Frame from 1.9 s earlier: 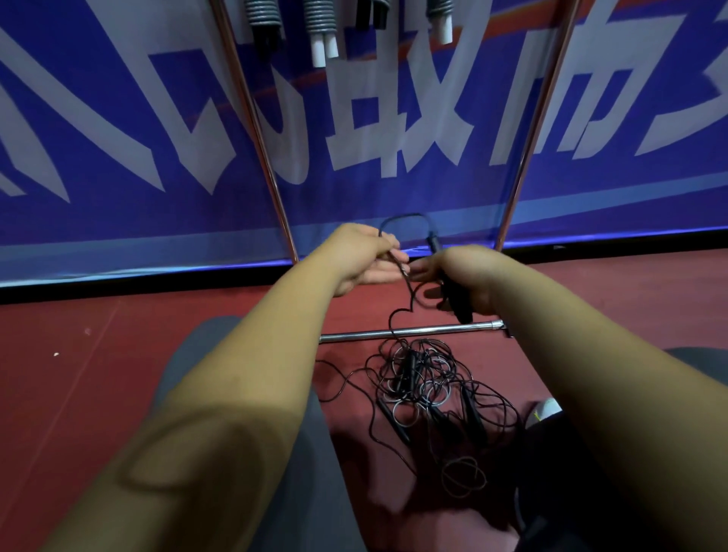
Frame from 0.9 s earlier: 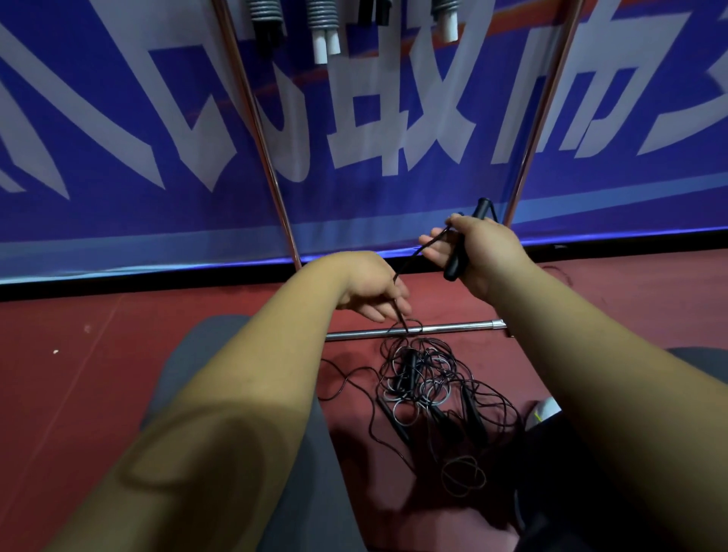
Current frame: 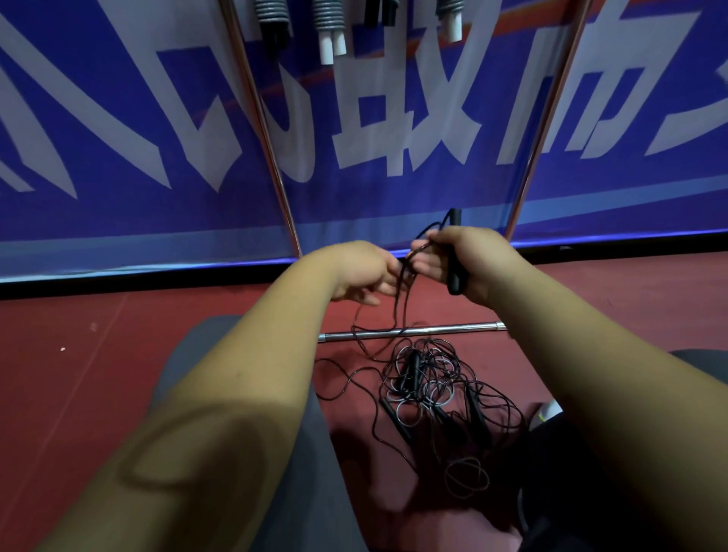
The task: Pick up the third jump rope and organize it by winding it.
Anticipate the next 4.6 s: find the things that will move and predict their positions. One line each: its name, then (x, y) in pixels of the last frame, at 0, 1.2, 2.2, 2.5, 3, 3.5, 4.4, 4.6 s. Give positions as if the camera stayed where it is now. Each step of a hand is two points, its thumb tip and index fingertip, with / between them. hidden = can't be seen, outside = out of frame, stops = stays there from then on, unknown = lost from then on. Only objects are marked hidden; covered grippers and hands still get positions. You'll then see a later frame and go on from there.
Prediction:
black jump rope: (450, 257) (459, 246) (451, 245) (449, 279) (454, 242) (433, 290) (430, 291) (426, 284)
left hand: (386, 280)/(411, 279) (406, 283)/(422, 282) (413, 283)/(425, 276) (400, 216)/(405, 222) (416, 286)/(428, 286) (380, 208)/(386, 216) (384, 233)/(383, 244) (377, 222)/(375, 250)
right hand: (431, 238)/(423, 239) (449, 220)/(435, 221) (445, 220)/(434, 218) (424, 266)/(421, 264) (446, 206)/(444, 207) (412, 276)/(403, 282) (420, 272)/(403, 281) (408, 264)/(393, 275)

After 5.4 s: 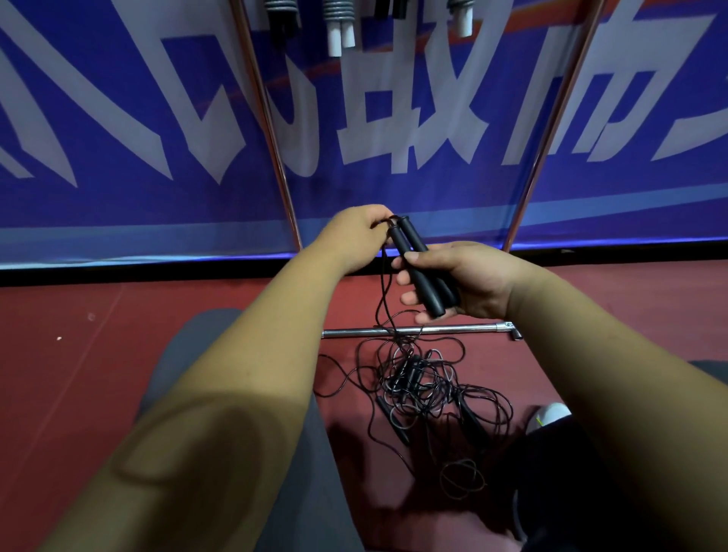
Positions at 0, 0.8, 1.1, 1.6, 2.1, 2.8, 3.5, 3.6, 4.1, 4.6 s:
black jump rope: (423, 266) (439, 256) (430, 246) (428, 246) (417, 243) (419, 245) (479, 193) (490, 195) (451, 211) (400, 315)
left hand: (384, 225)/(398, 231) (397, 230)/(391, 223) (405, 198)/(400, 203) (408, 207)/(399, 214) (411, 227)/(399, 219) (409, 213)/(403, 217) (435, 256)/(445, 276) (431, 266)/(438, 275) (383, 243)/(382, 250) (409, 264)/(414, 251)
right hand: (407, 258)/(393, 267) (427, 243)/(408, 250) (404, 269)/(398, 242) (413, 261)/(408, 259) (390, 271)/(397, 251) (402, 264)/(402, 260) (458, 197)/(452, 192) (468, 200)/(460, 194) (432, 236)/(424, 231) (419, 352)/(384, 335)

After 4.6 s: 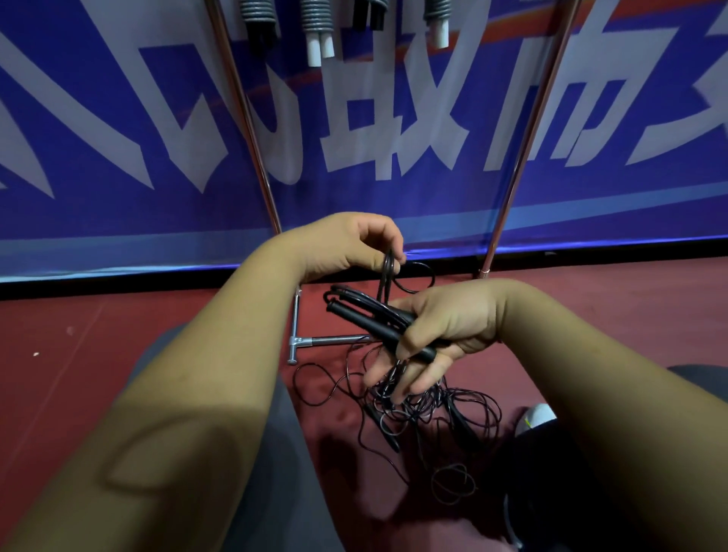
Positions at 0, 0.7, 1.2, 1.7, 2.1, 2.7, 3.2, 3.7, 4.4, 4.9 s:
black jump rope: (384, 322) (421, 274) (429, 240) (439, 236) (447, 224) (391, 315) (413, 301) (420, 251) (415, 239) (391, 315)
left hand: (392, 271)/(397, 258) (370, 289)/(362, 297) (391, 244)/(375, 263) (396, 244)/(392, 269) (373, 288)/(361, 306) (380, 259)/(388, 258) (380, 277)/(382, 277) (387, 255)/(382, 273) (375, 275)/(366, 281) (386, 283)/(397, 267)
right hand: (404, 359)/(369, 343) (415, 295)/(410, 292) (429, 212)/(409, 244) (426, 228)/(424, 233) (434, 223)/(440, 233) (393, 333)/(395, 346) (406, 314)/(405, 310) (422, 228)/(405, 263) (407, 232)/(394, 248) (389, 323)/(371, 330)

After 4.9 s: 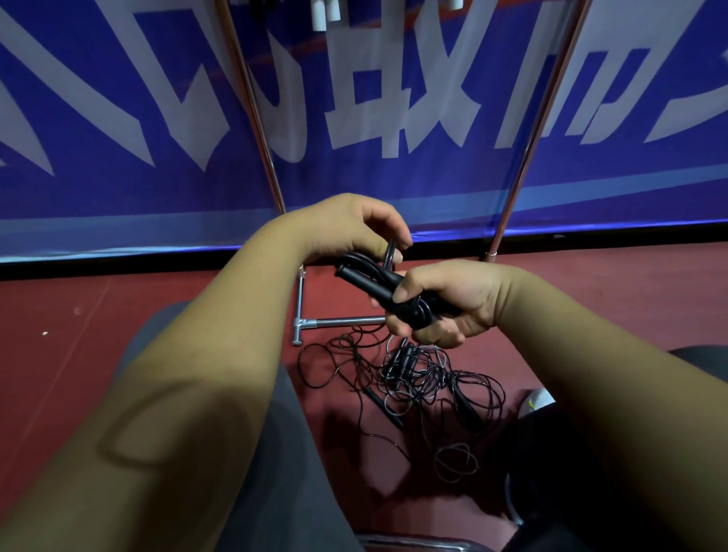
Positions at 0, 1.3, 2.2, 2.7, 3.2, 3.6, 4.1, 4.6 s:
black jump rope: (398, 295) (417, 247) (428, 223) (398, 293) (410, 279) (414, 246) (408, 248) (408, 240)
left hand: (393, 262)/(404, 246) (386, 237)/(368, 251) (363, 268)/(364, 265) (375, 256)/(386, 250) (370, 265)/(389, 250) (384, 252)/(372, 263) (408, 196)/(375, 235) (401, 196)/(395, 212)
right hand: (397, 302)/(378, 310) (413, 225)/(406, 255) (419, 211)/(420, 224) (390, 295)/(357, 306) (395, 274)/(403, 281) (412, 213)/(399, 247) (397, 225)/(391, 244) (411, 208)/(377, 253)

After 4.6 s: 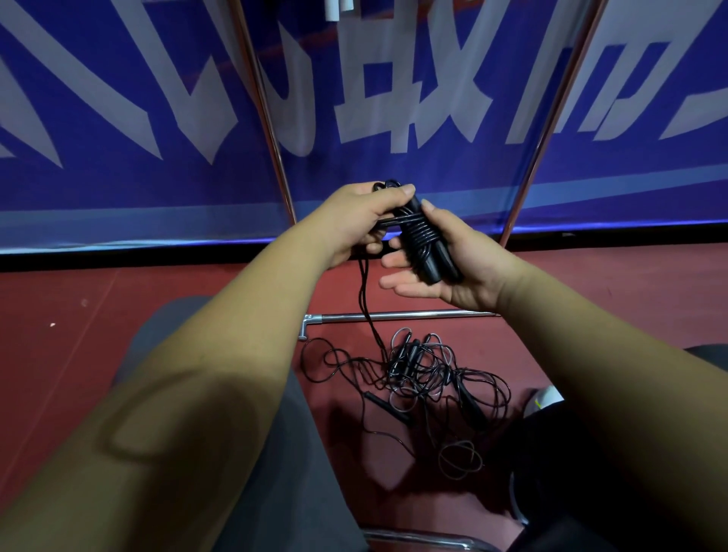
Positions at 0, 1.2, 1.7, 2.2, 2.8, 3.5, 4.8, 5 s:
black jump rope: (420, 236) (456, 225) (435, 253) (425, 297) (437, 238) (440, 232) (434, 247) (439, 248)
left hand: (413, 191)/(407, 208) (406, 239)/(404, 256) (385, 255)/(400, 260) (397, 262)/(404, 252) (401, 240)/(396, 244) (385, 251)/(392, 261) (398, 252)/(390, 252) (412, 233)/(400, 247)
right hand: (424, 203)/(388, 249) (446, 205)/(445, 223) (427, 241)/(413, 278) (404, 288)/(414, 302) (432, 207)/(421, 233) stops

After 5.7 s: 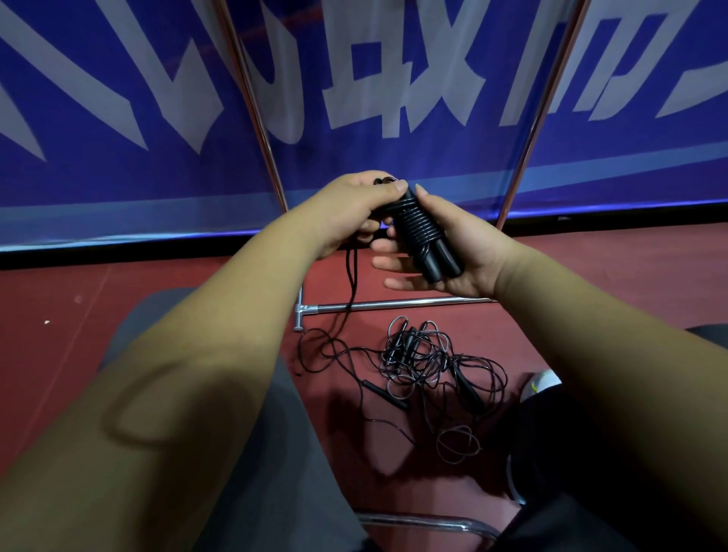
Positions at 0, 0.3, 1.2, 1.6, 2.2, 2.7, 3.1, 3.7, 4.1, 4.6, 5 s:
black jump rope: (419, 230) (421, 229) (427, 251) (411, 299) (423, 245) (429, 240) (426, 240) (416, 245) (408, 256) (415, 249) (428, 237)
left hand: (403, 187)/(401, 199) (407, 186)/(404, 206) (378, 245)/(384, 250) (398, 248)/(399, 236) (384, 248)/(372, 250) (385, 239)/(395, 238) (382, 238)/(372, 251) (359, 221)/(385, 203) (391, 205)/(396, 222) (397, 200)/(407, 209) (398, 189)/(405, 219)
right hand: (415, 190)/(383, 236) (414, 193)/(395, 234) (406, 224)/(394, 265) (379, 284)/(391, 302) (404, 209)/(398, 237) (420, 195)/(406, 233) (408, 199)/(392, 240) (406, 198)/(387, 247) (399, 208)/(380, 259) (404, 206)/(382, 251) (413, 196)/(392, 227)

